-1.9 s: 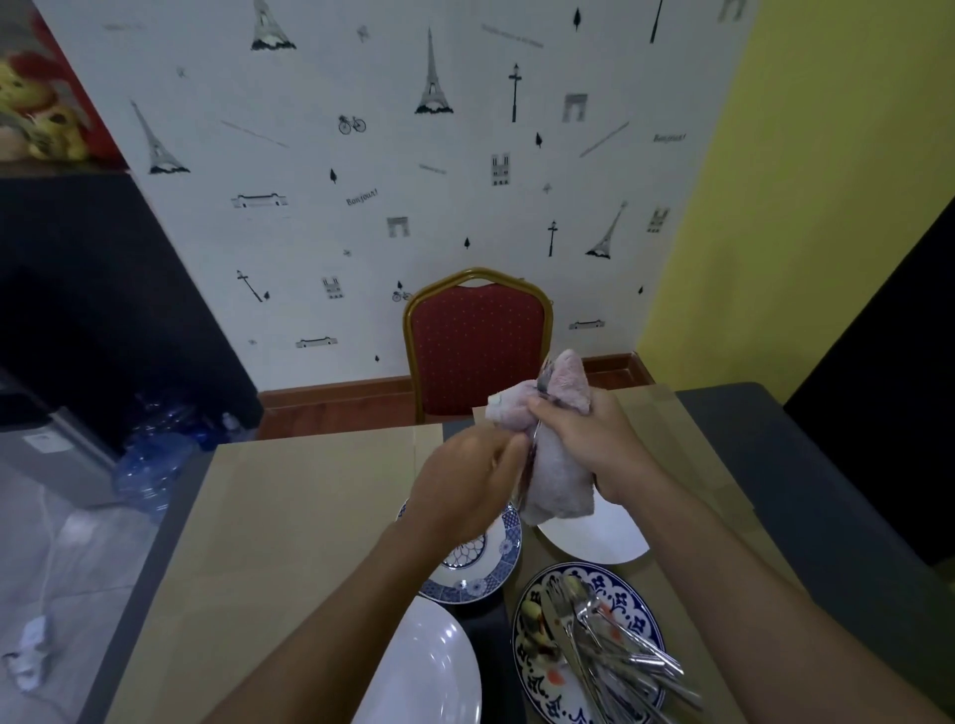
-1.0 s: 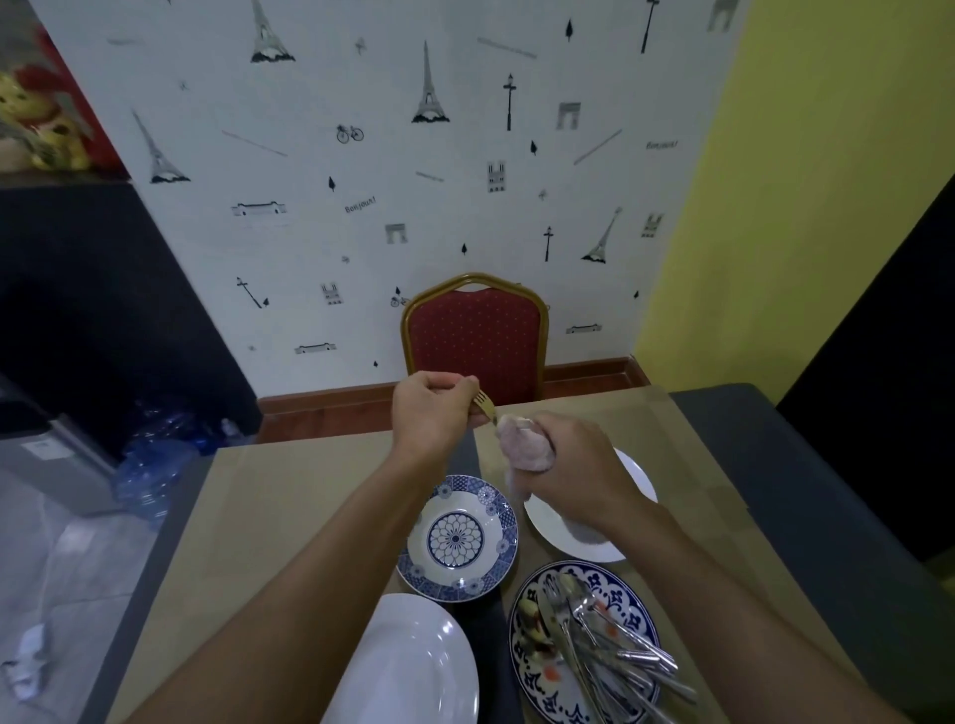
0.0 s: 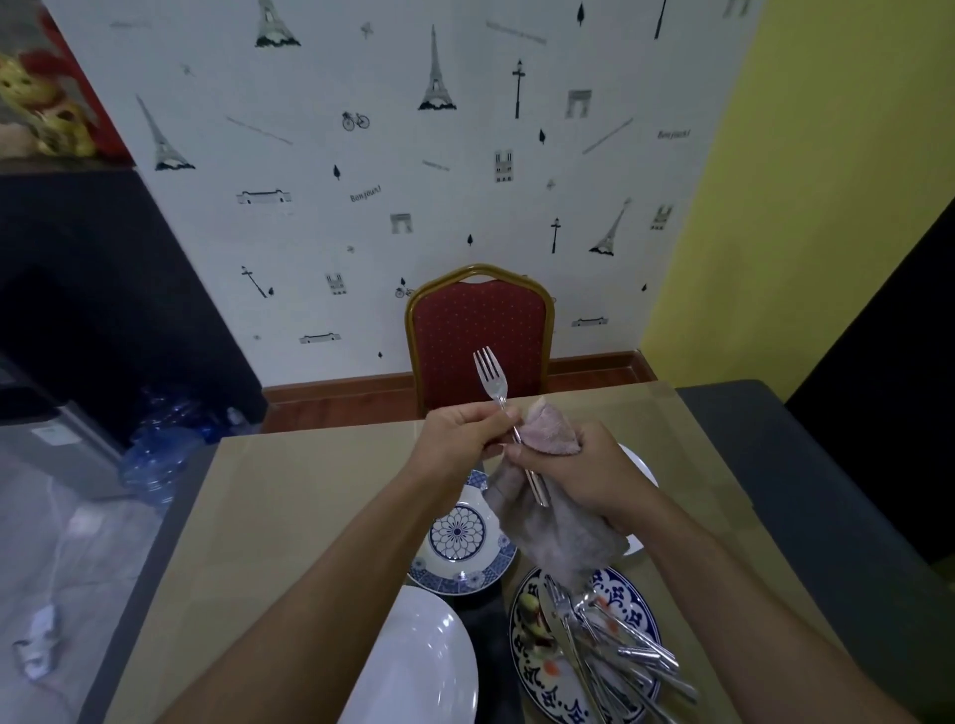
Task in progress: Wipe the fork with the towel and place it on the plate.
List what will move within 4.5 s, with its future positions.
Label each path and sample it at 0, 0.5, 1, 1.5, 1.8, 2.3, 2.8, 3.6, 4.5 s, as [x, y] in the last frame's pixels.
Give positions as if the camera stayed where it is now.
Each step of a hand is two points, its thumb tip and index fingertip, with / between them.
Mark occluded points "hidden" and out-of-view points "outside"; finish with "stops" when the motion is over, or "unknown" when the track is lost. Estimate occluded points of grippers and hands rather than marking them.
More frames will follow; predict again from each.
pale pink-grey towel: [555, 508] [587, 493] [603, 485] [587, 472] [585, 473] [598, 477] [658, 471] [757, 459] [774, 483]
silver fork: [512, 427] [476, 474] [455, 550] [470, 550] stops
left hand: [517, 414]/[520, 424] [472, 461]/[470, 486] [456, 541]/[450, 557] [501, 504]/[478, 485] [567, 475]/[575, 457] [571, 444]/[576, 449] [662, 484]/[648, 495] [713, 430]/[746, 433] [772, 413]/[806, 413]
right hand: [507, 445]/[508, 446] [560, 449]/[570, 459] [579, 454]/[583, 435] [568, 454]/[584, 440] [551, 446]/[571, 428] [604, 456]/[608, 447] [671, 448]/[646, 428] [761, 481]/[743, 460] [770, 428]/[756, 434]

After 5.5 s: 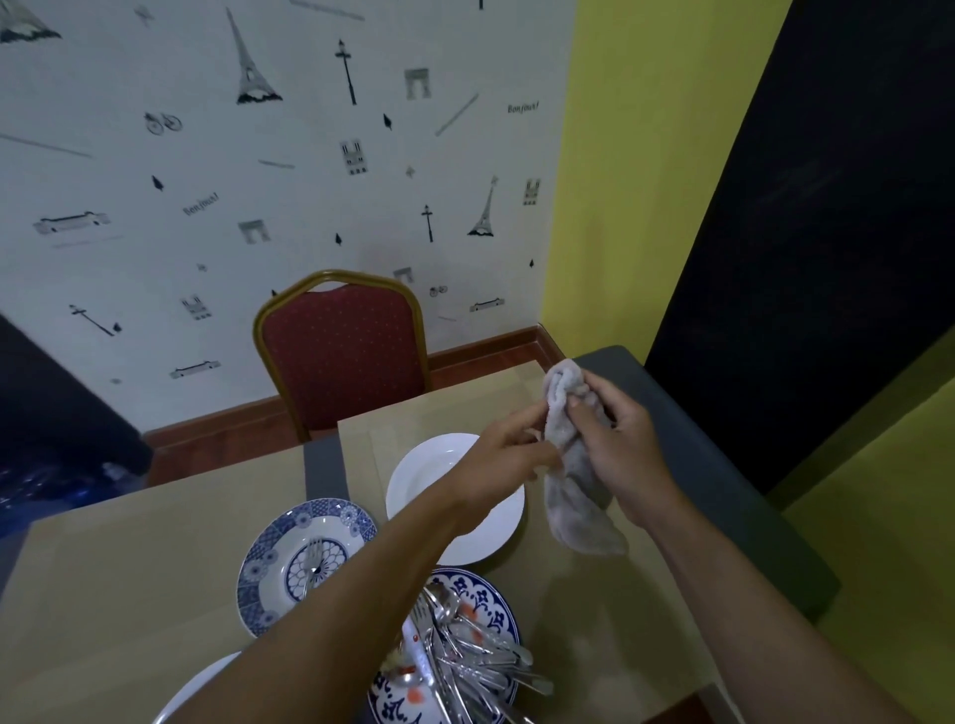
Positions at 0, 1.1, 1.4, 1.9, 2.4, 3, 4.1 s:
pale pink-grey towel: [575, 463] [538, 504] [539, 504] [522, 506] [517, 505] [494, 474] [524, 482]
silver fork: hidden hidden hidden [445, 672] [447, 636] [457, 453] [480, 443]
left hand: [556, 455]/[585, 410] [443, 651]/[431, 678] [426, 656]/[421, 671] [439, 655]/[432, 672] [448, 627]/[448, 639] [463, 441]/[472, 442] [479, 428]/[486, 437]
right hand: [567, 391]/[565, 364] [548, 461]/[521, 463] [550, 449]/[532, 445] [527, 449]/[513, 453] [512, 441]/[497, 450] [466, 419]/[453, 402] [467, 401]/[459, 408]

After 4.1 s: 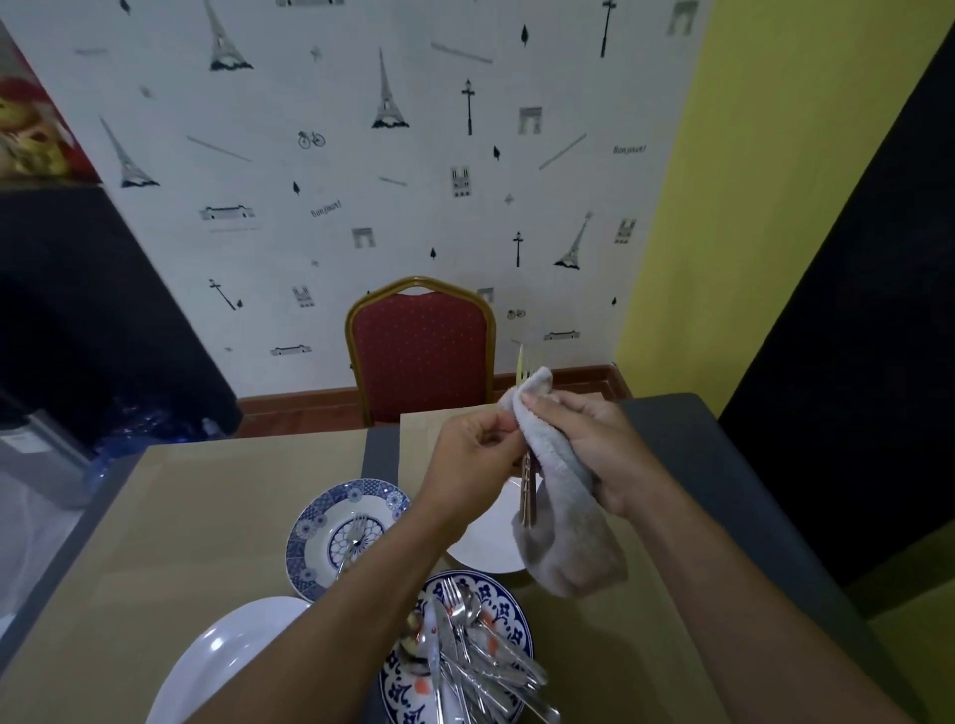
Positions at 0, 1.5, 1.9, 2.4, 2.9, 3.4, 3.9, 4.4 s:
pale pink-grey towel: [563, 490] [546, 452] [551, 479] [548, 464] [552, 471] stops
silver fork: [527, 443] [535, 401] [524, 400] [526, 394] [544, 403] [531, 386] [407, 475] [355, 570]
left hand: [528, 429]/[534, 440] [509, 355]/[516, 370] [492, 340]/[495, 349] [502, 366]/[510, 370] [517, 364]/[519, 379] [518, 367]/[521, 378] [413, 459]/[408, 490] [356, 573]/[353, 592]
right hand: [521, 400]/[513, 407] [531, 398]/[538, 429] [511, 414]/[514, 430] [517, 402]/[519, 438] [520, 392]/[515, 424] [520, 397]/[514, 422] [537, 402]/[533, 422] [542, 402]/[541, 423]

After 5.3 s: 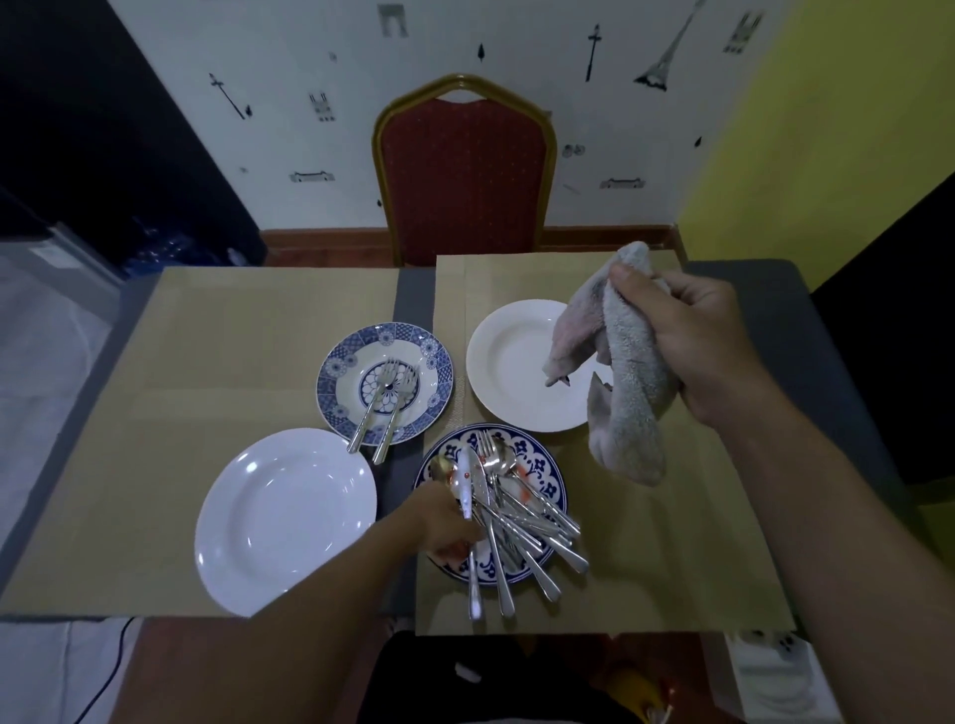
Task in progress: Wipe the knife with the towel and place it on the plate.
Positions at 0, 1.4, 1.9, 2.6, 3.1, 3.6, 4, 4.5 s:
pale pink-grey towel: [624, 363] [658, 267] [649, 299] [664, 336] [690, 382] [698, 336] [672, 346] [674, 323]
silver table knife: [470, 533] [686, 311] [710, 277] [790, 322] [848, 180] [860, 166] [822, 170] [755, 172]
left hand: [478, 530]/[462, 542] [627, 309]/[617, 337] [632, 292]/[629, 320] [633, 167]/[630, 187] [592, 82]/[625, 93] [648, 126]/[628, 161] [639, 91]/[628, 131] [553, 74]/[559, 97]
right hand: [609, 265]/[602, 294] [674, 141]/[665, 161] [638, 184]/[631, 192] [620, 232]/[606, 245] [671, 262]/[658, 295] [641, 214]/[632, 245] [636, 218]/[616, 251] [629, 245]/[627, 308]

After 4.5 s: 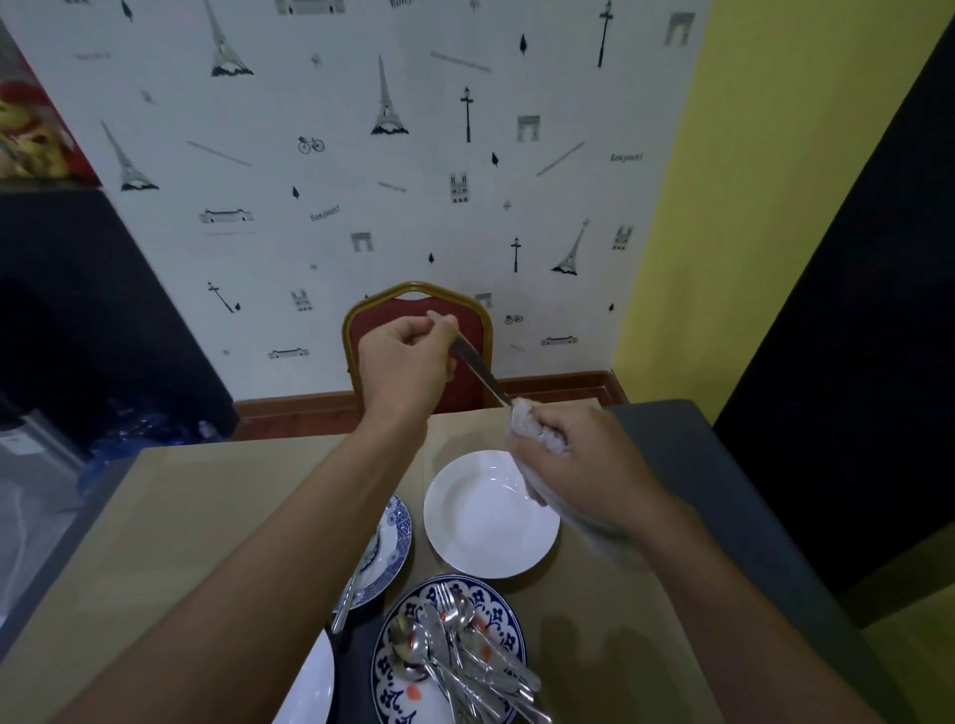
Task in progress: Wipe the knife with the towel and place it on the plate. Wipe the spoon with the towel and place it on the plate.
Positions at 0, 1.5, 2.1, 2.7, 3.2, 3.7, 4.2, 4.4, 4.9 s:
pale pink-grey towel: [549, 470] [513, 483] [513, 507] [531, 490] [521, 486] [504, 510] [503, 514] [508, 515] [530, 510]
silver table knife: [510, 406] [464, 393] [350, 438] [341, 532] [334, 522] [338, 553] stops
silver spoon: hidden hidden [426, 667] [426, 667] [426, 667] [415, 675] [410, 666] [419, 635] [471, 483]
left hand: [451, 319]/[456, 331] [480, 387]/[485, 393] [375, 439]/[384, 449] [341, 565]/[350, 577] [390, 567]/[382, 588] [439, 670]/[425, 687] [413, 663]/[409, 682] [420, 629]/[421, 642] [472, 478]/[479, 486]
right hand: [509, 420]/[518, 462] [473, 412]/[471, 433] [470, 448]/[475, 474] [504, 436]/[509, 459] [492, 430]/[495, 450] [467, 447]/[471, 467] [459, 452]/[463, 472] [463, 451]/[467, 471] [486, 444]/[484, 464]

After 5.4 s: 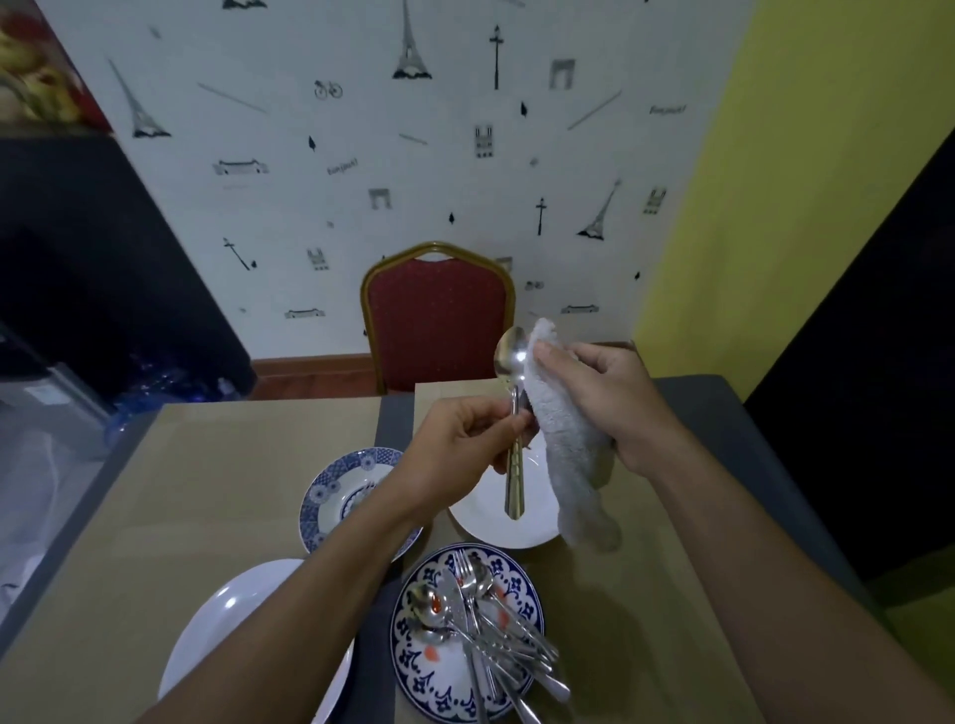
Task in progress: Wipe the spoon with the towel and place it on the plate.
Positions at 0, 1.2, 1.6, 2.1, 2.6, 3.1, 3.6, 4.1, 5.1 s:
pale pink-grey towel: [567, 433] [555, 425] [557, 438] [567, 443] [571, 440] [562, 455] [568, 477] [573, 440] [568, 432]
silver spoon: [515, 422] [518, 437] [523, 445] [539, 438] [553, 447] [546, 417] [525, 391] [541, 409] [546, 379]
left hand: [519, 418]/[534, 428] [528, 423]/[524, 454] [530, 429]/[538, 452] [543, 418]/[555, 434] [532, 355]/[531, 358] [497, 329]/[495, 343] [470, 311]/[480, 322] [525, 334]/[532, 351] [520, 335]/[516, 365]
right hand: [534, 348]/[534, 375] [535, 355]/[556, 340] [524, 365]/[532, 369] [535, 384]/[539, 363] [543, 367]/[528, 368] [520, 391]/[517, 401] [539, 419]/[535, 446] [517, 377]/[516, 368] [544, 368]/[536, 382]

